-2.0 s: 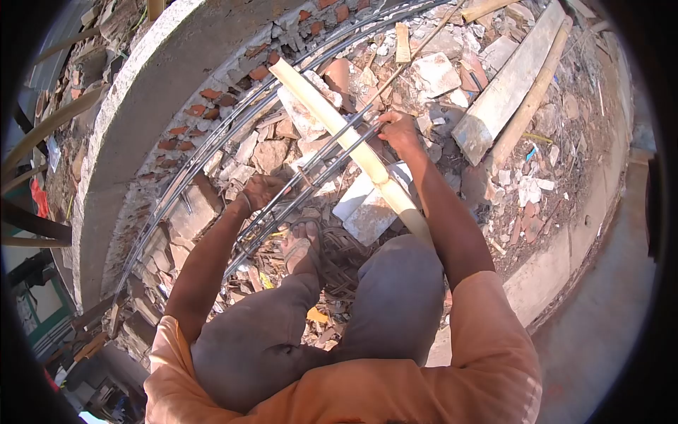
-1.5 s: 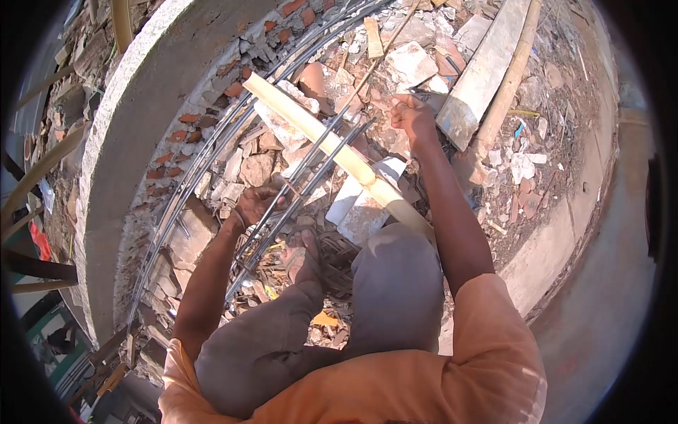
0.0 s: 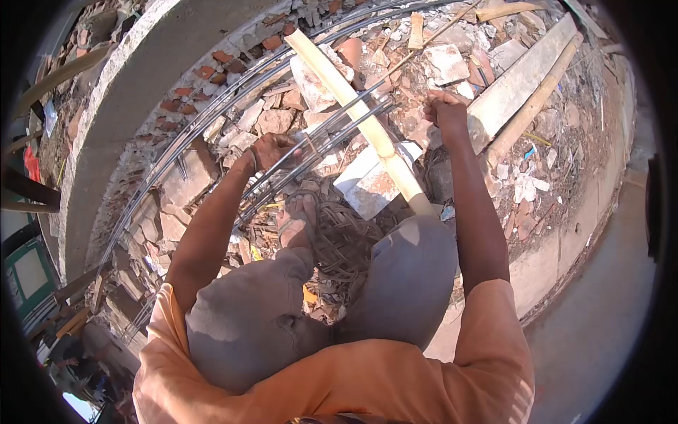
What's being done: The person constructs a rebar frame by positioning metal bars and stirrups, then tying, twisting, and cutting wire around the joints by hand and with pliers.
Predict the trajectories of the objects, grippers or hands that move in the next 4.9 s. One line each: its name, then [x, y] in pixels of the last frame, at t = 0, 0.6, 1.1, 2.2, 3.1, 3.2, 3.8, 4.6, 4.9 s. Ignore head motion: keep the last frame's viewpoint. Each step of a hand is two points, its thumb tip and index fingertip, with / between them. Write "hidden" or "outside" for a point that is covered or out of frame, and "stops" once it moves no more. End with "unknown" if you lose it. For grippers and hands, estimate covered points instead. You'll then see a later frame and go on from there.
steel rebar frame with stirrups: [265, 189] [207, 244] [240, 208] [259, 188] [228, 198] [228, 197] [217, 217] [203, 236] [203, 236]
thin tie wire: hidden hidden [295, 91] [312, 102] [315, 113] [315, 117] [290, 123] [306, 129] [302, 130]
left hand: [300, 153]/[300, 152] [285, 163]/[282, 157] [273, 155]/[275, 155] [305, 121]/[307, 116] [318, 144]/[312, 141] [318, 146]/[312, 145] [287, 118]/[290, 125] [296, 144]/[293, 128] [301, 148]/[298, 132]
right hand: [431, 96]/[428, 93] [305, 102]/[315, 104] [313, 95]/[308, 93] [319, 86]/[321, 89] [318, 99]/[323, 105] [319, 102]/[325, 110] [302, 124]/[295, 127] [321, 127]/[320, 123] [310, 125]/[311, 127]

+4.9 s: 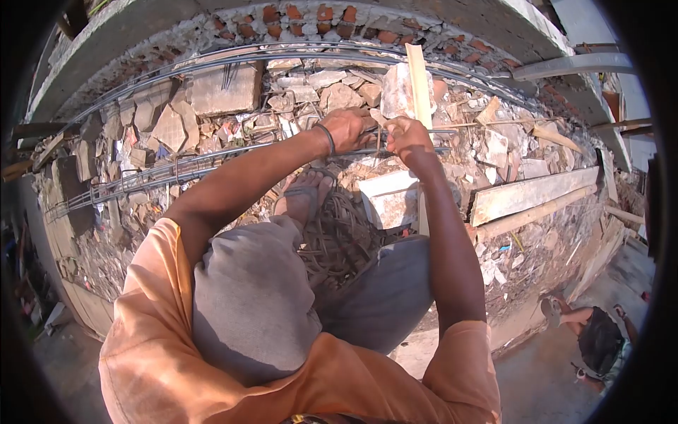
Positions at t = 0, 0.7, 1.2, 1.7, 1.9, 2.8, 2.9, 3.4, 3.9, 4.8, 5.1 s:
black pliers with red bands: hidden hidden hidden hidden hidden hidden hidden hidden hidden [459, 211] [428, 121]
left hand: [369, 138]/[374, 124] [369, 142]/[374, 126] [378, 119]/[374, 121] [379, 120]/[378, 118] [377, 123]/[376, 120] [380, 127]/[380, 124] [379, 127]/[380, 124] [383, 132]/[382, 128] [364, 134]/[380, 125] [368, 137]/[377, 127] [368, 138]/[378, 126]
right hand: [390, 126]/[386, 127] [392, 122]/[384, 125] [385, 122]/[381, 127] [389, 121]/[386, 124] [393, 123]/[391, 128] [393, 127]/[399, 134] [389, 130]/[396, 129] [428, 190]/[416, 194] [369, 269]/[365, 261] [455, 239]/[453, 231] [460, 141]/[446, 125]

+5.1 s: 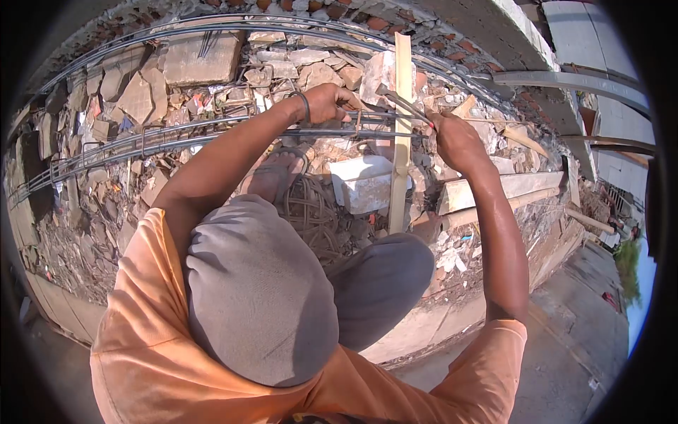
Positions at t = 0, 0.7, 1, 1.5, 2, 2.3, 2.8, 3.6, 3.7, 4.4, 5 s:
black pliers with red bands: [413, 110] [395, 111] [406, 106] [412, 91] [414, 90] [413, 91] [415, 91] [406, 115] [418, 104] [416, 93] [410, 90]
left hand: [348, 121]/[359, 110] [347, 120]/[359, 111] [383, 121]/[399, 92] [403, 117]/[407, 100] [408, 115]/[410, 97] [408, 117]/[411, 106] [402, 114]/[416, 96] [366, 113]/[381, 87] [410, 120]/[413, 93] [397, 111]/[409, 96] [387, 110]/[402, 87]
right hand: [443, 133]/[430, 117] [429, 105]/[425, 106] [417, 129]/[426, 125] [428, 88]/[431, 79] [430, 93]/[422, 71] [418, 99]/[437, 98] [429, 94]/[437, 90] [420, 132]/[439, 136] [422, 114]/[432, 109] [433, 98]/[444, 96] [435, 78]/[429, 82]

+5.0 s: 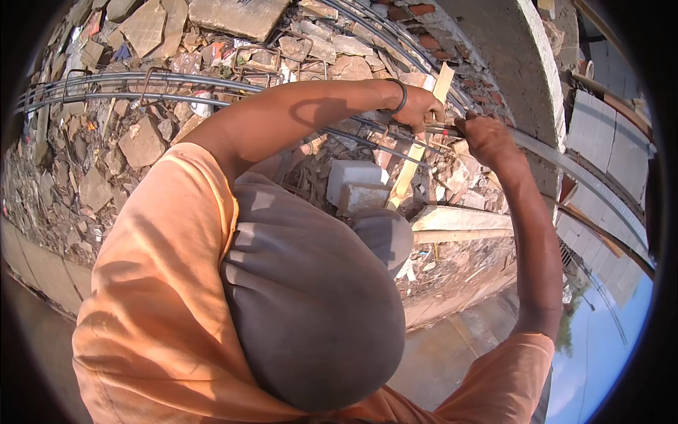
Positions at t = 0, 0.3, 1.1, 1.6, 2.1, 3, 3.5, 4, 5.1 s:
black pliers with red bands: [445, 129] [446, 131] [440, 145] [449, 127] [444, 120] [450, 139] [464, 138] [471, 128] [468, 116]
left hand: [419, 140]/[438, 122] [421, 140]/[440, 122] [426, 154]/[435, 134] [438, 147]/[438, 132] [428, 139]/[430, 131] [438, 158]/[438, 134] [444, 149]/[445, 137] [447, 148]/[442, 137] [445, 151]/[433, 139]
right hand: [472, 131]/[464, 130] [473, 131]/[467, 131] [457, 160]/[463, 162] [472, 135]/[463, 113] [471, 133]/[471, 136] [457, 155]/[466, 151] [469, 142]/[470, 136] [471, 128]/[467, 106] [464, 128]/[460, 109]

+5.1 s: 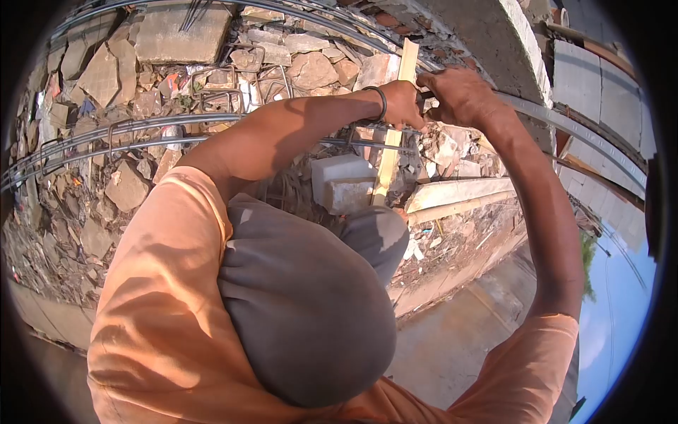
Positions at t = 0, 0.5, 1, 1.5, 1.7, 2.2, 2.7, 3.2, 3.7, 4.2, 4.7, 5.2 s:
black pliers with red bands: [426, 100] [424, 98] [424, 112] [426, 136] [410, 137] [284, 133] [356, 183] [277, 199] [260, 225] stops
thin tie wire: hidden hidden hidden hidden hidden hidden hidden hidden [430, 162] [424, 140] [430, 172] [436, 230]
left hand: [420, 132]/[406, 122] [422, 126]/[409, 118] [414, 131]/[398, 122] [412, 156]/[409, 135] [411, 91]/[401, 84] [319, 139]/[326, 128] outside [271, 109]/[277, 103] [426, 169]/[432, 149] [467, 92]/[468, 110] [440, 157]/[414, 157] [437, 224]/[408, 216]
right hand: [434, 105]/[427, 86] [438, 103]/[427, 82] [437, 116]/[428, 87] [427, 156]/[445, 155] [425, 165]/[436, 172] [323, 219]/[306, 208] [397, 273]/[375, 213] [287, 246]/[284, 207] [431, 194]/[414, 148] [448, 163]/[434, 149] [444, 194]/[430, 184] [438, 254]/[470, 241]

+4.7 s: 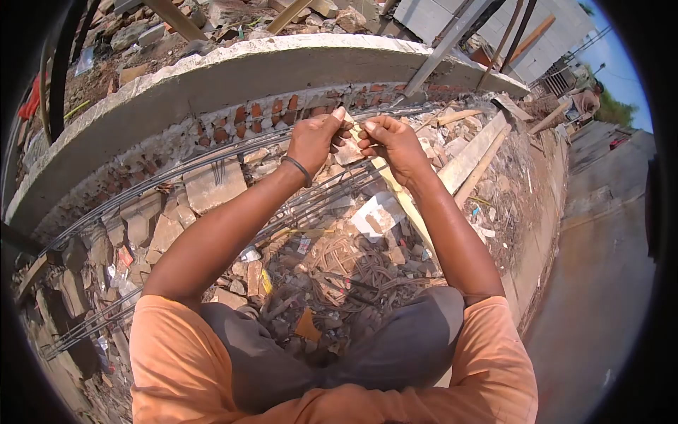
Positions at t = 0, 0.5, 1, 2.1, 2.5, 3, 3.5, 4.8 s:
thin tie wire: [354, 123] [393, 143] [381, 152] [310, 196] [289, 201] [292, 209] stops
left hand: [341, 111]/[349, 127] [385, 138]/[382, 155] [378, 136]/[374, 147] [297, 220]/[286, 201] [285, 222]/[276, 196] [293, 218]/[285, 223] [293, 220]/[283, 224] [279, 226]/[278, 222]
right hand: [368, 124]/[363, 128] [414, 154]/[410, 130] [386, 167]/[384, 170] [333, 190]/[323, 184] [308, 195]/[300, 199] [302, 201]/[298, 204] [296, 205]/[293, 206] [304, 202]/[304, 204]

